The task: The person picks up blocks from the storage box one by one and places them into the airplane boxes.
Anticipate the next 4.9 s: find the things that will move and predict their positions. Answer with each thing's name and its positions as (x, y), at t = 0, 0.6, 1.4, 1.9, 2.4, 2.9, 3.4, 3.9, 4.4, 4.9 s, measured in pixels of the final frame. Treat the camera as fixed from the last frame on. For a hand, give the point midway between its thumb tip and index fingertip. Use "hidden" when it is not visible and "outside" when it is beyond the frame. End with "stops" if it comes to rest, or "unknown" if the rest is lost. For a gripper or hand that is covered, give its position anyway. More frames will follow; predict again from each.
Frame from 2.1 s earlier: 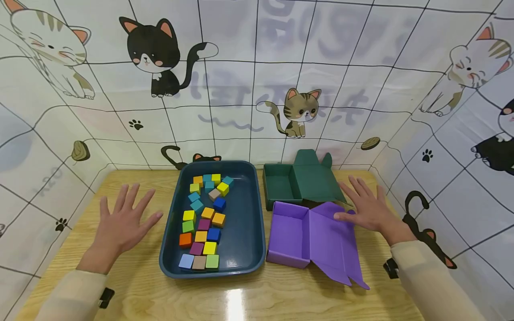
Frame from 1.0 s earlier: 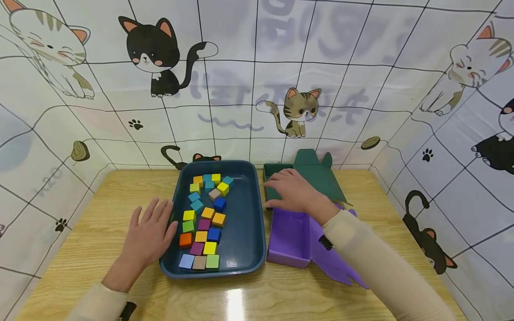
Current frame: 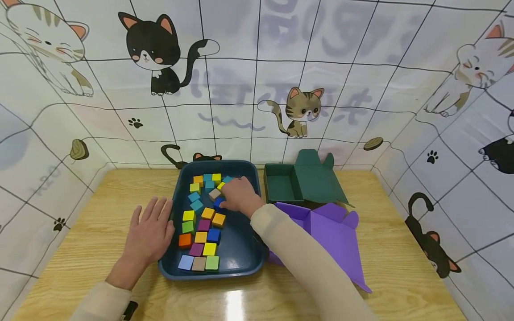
dark blue block: (218, 203) (217, 204) (233, 183) (268, 177) (280, 176) (272, 175) (270, 178) stops
right hand: (227, 204) (223, 205) (237, 183) (273, 176) (284, 175) (277, 175) (274, 178) (274, 175) (271, 172) (244, 189)

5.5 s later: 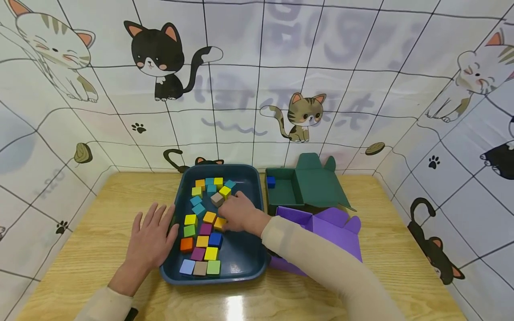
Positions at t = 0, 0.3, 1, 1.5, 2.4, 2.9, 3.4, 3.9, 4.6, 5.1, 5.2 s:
orange block: (219, 224) (219, 223) (220, 222) (235, 198) (284, 178) (280, 183) stops
right hand: (226, 226) (224, 226) (227, 223) (240, 198) (287, 179) (284, 182) (283, 181) (286, 177) (240, 192) (222, 198) (221, 199)

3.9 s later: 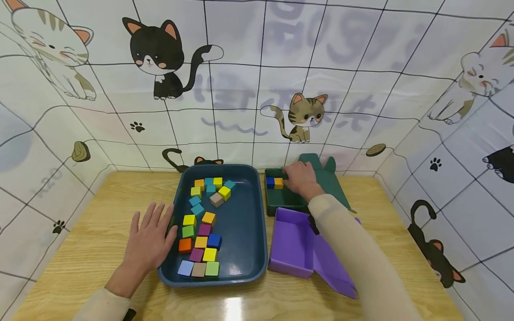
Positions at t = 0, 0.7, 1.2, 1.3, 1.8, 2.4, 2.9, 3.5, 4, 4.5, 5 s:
gray-brown block: (216, 200) (216, 200) (216, 200) (216, 200) (216, 203) (218, 196) (239, 181) (275, 174) (287, 178) (287, 182) (286, 183)
right hand: (286, 178) (240, 193) (222, 198) (220, 199) (222, 202) (221, 197) (243, 183) (278, 175) (291, 175) (294, 178) (293, 181)

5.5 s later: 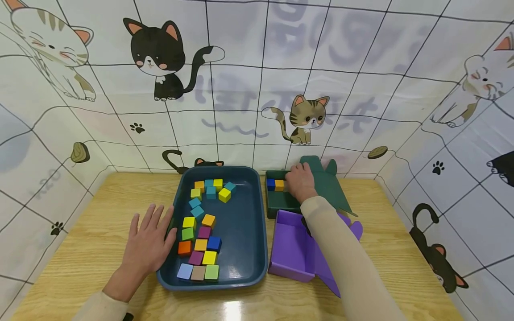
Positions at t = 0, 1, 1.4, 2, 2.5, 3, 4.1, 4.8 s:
orange block: (208, 220) (208, 220) (208, 220) (208, 220) (207, 221) (208, 218) (250, 182) (275, 182)
right hand: (294, 183) (250, 183) (227, 205) (209, 218) (211, 219) (212, 218) (254, 182) (279, 182)

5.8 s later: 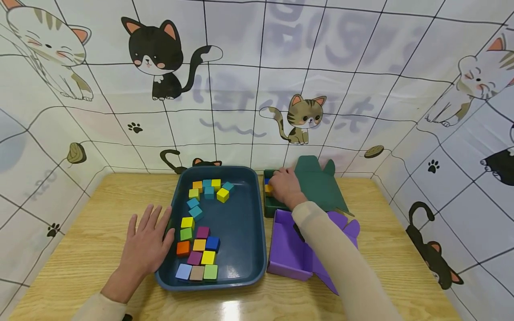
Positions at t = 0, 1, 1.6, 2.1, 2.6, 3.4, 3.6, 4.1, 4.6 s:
yellow block: (222, 195) (222, 195) (222, 195) (222, 195) (223, 197) (227, 190) (231, 186) (253, 178) (276, 182)
right hand: (275, 189) (261, 181) (233, 191) (228, 192) (226, 194) (232, 190) (237, 186) (258, 177) (280, 182)

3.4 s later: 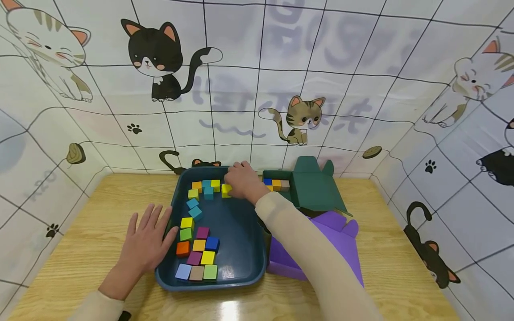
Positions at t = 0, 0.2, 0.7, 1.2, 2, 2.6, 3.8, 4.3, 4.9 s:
yellow block: (226, 191) (231, 186) (252, 178) (275, 182) (279, 190) (277, 190) hidden (278, 190) (278, 190)
left hand: (176, 219) (177, 216) (179, 207) unknown
right hand: (231, 190) (236, 186) (257, 178) (279, 182) (284, 190) (282, 189) (254, 189) (224, 221) (214, 245)

